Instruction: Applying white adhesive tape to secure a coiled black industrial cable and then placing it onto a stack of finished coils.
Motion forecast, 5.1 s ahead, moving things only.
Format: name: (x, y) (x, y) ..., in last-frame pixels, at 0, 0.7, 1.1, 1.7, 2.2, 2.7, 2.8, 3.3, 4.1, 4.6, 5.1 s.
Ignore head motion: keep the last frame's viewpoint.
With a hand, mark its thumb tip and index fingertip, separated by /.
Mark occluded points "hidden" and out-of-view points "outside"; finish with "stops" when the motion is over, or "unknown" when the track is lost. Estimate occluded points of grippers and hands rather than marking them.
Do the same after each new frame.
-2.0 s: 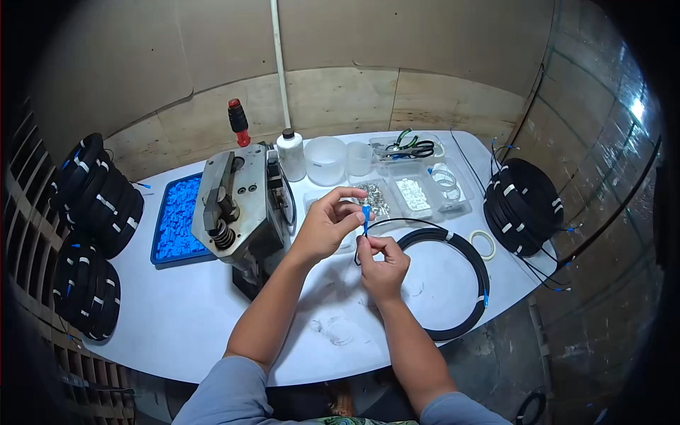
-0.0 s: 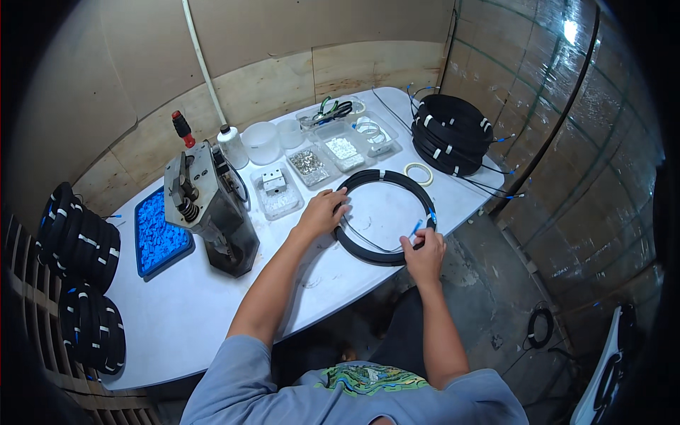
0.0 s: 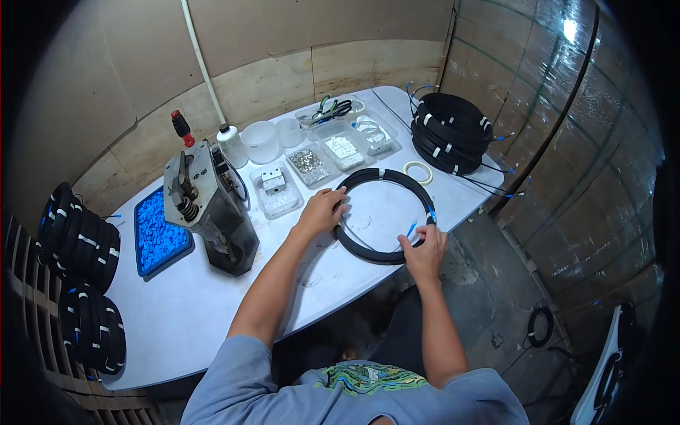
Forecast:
black cable coil with blue connectors: (384, 216) (382, 215) (386, 216) (378, 210) (371, 201) (364, 203) (363, 202) (362, 203) (355, 207) (347, 207) (346, 209)
left hand: (345, 208)/(346, 200) (341, 211)/(329, 195) (368, 242)/(366, 236) (341, 197)/(331, 196) (339, 187)/(329, 186) (340, 176)/(328, 175) (346, 175)/(333, 173) (337, 188)/(322, 175) (342, 174)/(333, 162) (346, 176)/(334, 167) (344, 180)/(331, 168)
right hand: (407, 238)/(421, 230) (372, 263)/(381, 249) (379, 258)/(394, 250) (452, 168)/(444, 161) (406, 205)/(414, 201) (401, 197)/(429, 163) (397, 189)/(419, 146) (393, 171)/(382, 147) (378, 177)/(364, 153) (373, 180)/(362, 160) (366, 178)/(353, 166)

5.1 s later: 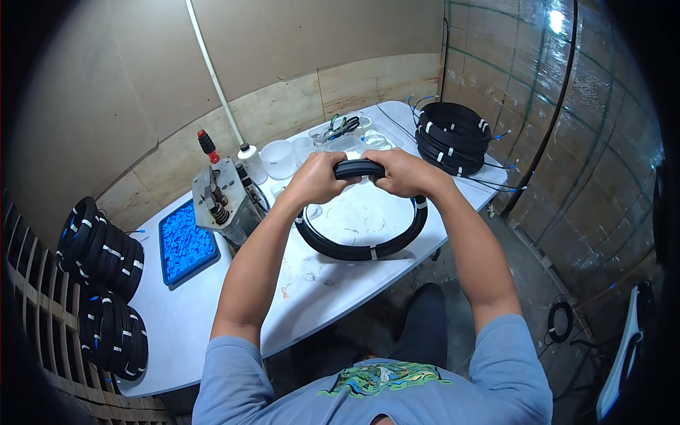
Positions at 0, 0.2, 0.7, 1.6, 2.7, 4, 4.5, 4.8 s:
white adhesive tape roll: hidden hidden hidden (405, 145) (369, 143) (361, 145) (354, 142) (360, 145)
left hand: (358, 183)/(345, 175) (356, 181)/(340, 178) (359, 182)/(340, 179) (362, 161)/(355, 153) (377, 177)/(372, 177) (369, 174)/(365, 175) (365, 169)/(356, 177) (369, 170)/(358, 178)
right hand: (376, 181)/(365, 171) (375, 181)/(364, 171) (370, 182)/(360, 167) (410, 147)/(405, 147) (381, 155)/(385, 137) (382, 155)/(385, 142) (390, 142)/(388, 144) (379, 141)/(382, 139)

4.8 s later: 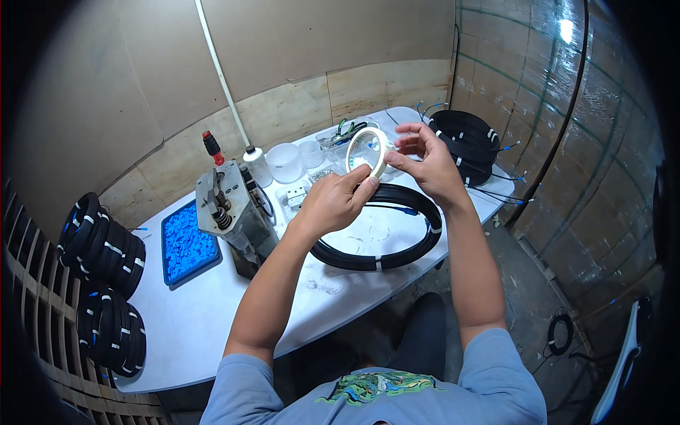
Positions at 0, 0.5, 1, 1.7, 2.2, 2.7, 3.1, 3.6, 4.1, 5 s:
white adhesive tape roll: (368, 154) (358, 152) (377, 135) (415, 134) (410, 141) (404, 159) (404, 162) (419, 158) (403, 159) (405, 158)
left hand: (376, 181)/(364, 188) (366, 175)/(356, 183) (364, 178)/(359, 166) (371, 200)/(350, 195) (372, 207)/(348, 196) (368, 206)/(351, 194) (356, 201)/(348, 191) (365, 200)/(351, 191) (372, 201)/(365, 163) (375, 200)/(376, 169)
right hand: (388, 151)/(390, 149) (398, 165)/(396, 149) (387, 140)/(375, 137) (409, 115)/(420, 130) (402, 119)/(403, 117) (389, 193)/(386, 148) (387, 184)/(384, 138) (401, 125)/(405, 122) (388, 156)/(393, 153) (392, 152)/(401, 148)

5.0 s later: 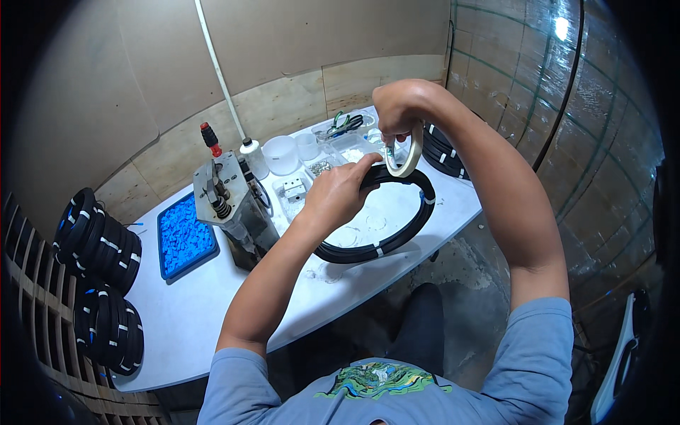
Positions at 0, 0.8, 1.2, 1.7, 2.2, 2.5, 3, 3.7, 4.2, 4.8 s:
white adhesive tape roll: (403, 147) (378, 208) (382, 214) (369, 206) (363, 205) (367, 212) (366, 133) (377, 204) (383, 222) (397, 216)
left hand: (374, 188)/(374, 158) (367, 186)/(365, 164) (368, 184)/(366, 167) (368, 188)/(367, 171) (359, 185)/(356, 174) (364, 191)/(365, 173) (361, 187)/(362, 177) (368, 184)/(362, 174) stops
right hand: (390, 141)/(399, 137) (375, 213)/(381, 191) (380, 222)/(381, 200) (370, 217)/(372, 196) (393, 173)/(394, 168) (364, 163)/(353, 176) (367, 134)/(363, 119) (385, 205)/(387, 202) (384, 196)/(374, 195) (371, 193)/(375, 201)

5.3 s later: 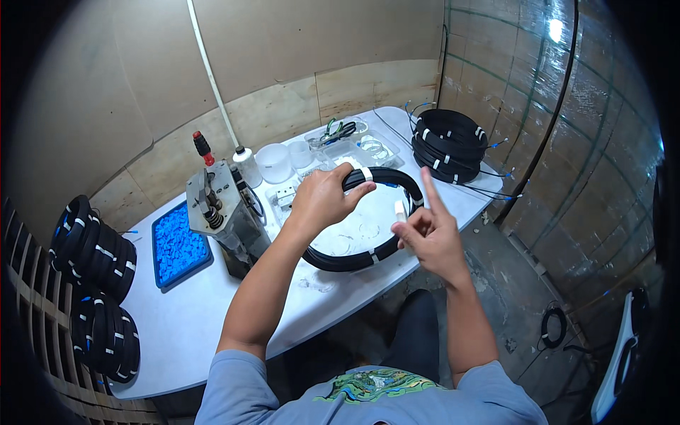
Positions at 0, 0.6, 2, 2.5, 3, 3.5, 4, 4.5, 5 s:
white adhesive tape roll: (402, 218) (414, 177) hidden hidden hidden hidden hidden hidden (406, 204)
left hand: (374, 187)/(348, 183) (364, 190)/(340, 188) (353, 177)/(337, 179) (325, 202)/(306, 202) (320, 197)/(313, 201) (325, 198)/(320, 198) (334, 195)/(322, 183) (334, 196)/(323, 191) (324, 197)/(317, 205)
right hand: (395, 222)/(410, 184) (411, 192)/(411, 185) (355, 190)/(359, 170) (360, 184)/(358, 170) (369, 182)/(369, 167) (380, 187)/(380, 175) (377, 189)/(383, 175) (364, 190)/(378, 178) (381, 183)/(393, 177)

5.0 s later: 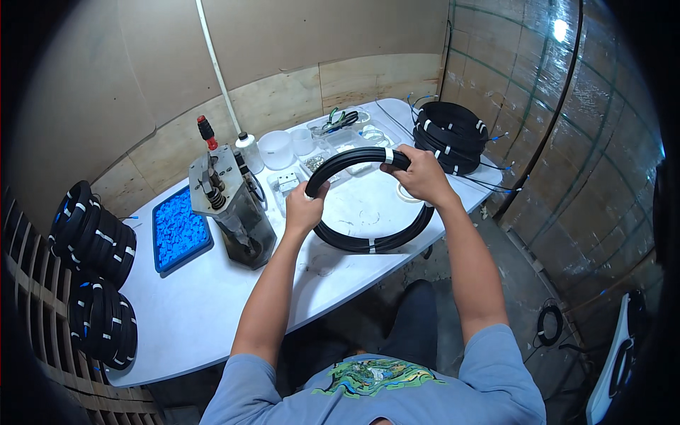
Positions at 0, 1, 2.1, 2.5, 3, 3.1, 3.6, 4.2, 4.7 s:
black cable coil with blue connectors: (371, 200) (358, 194) (357, 155) (354, 172) (354, 182) (356, 185) (358, 182) (351, 170) (363, 184)
left hand: (326, 183)/(318, 191) (318, 175)/(310, 179) (311, 183)/(313, 196) (297, 173)/(300, 179) (301, 172)/(299, 182) (304, 173)/(301, 183) (308, 164)/(303, 173) (351, 137)/(356, 148) (310, 182)/(316, 184)
right hand: (383, 170)/(395, 165) (397, 172)/(404, 161) (415, 170)/(414, 175) (407, 162)/(408, 158) (405, 162)/(408, 158) (406, 163)/(408, 159) (411, 164)/(412, 158) (368, 202)/(383, 175) (421, 176)/(416, 175)

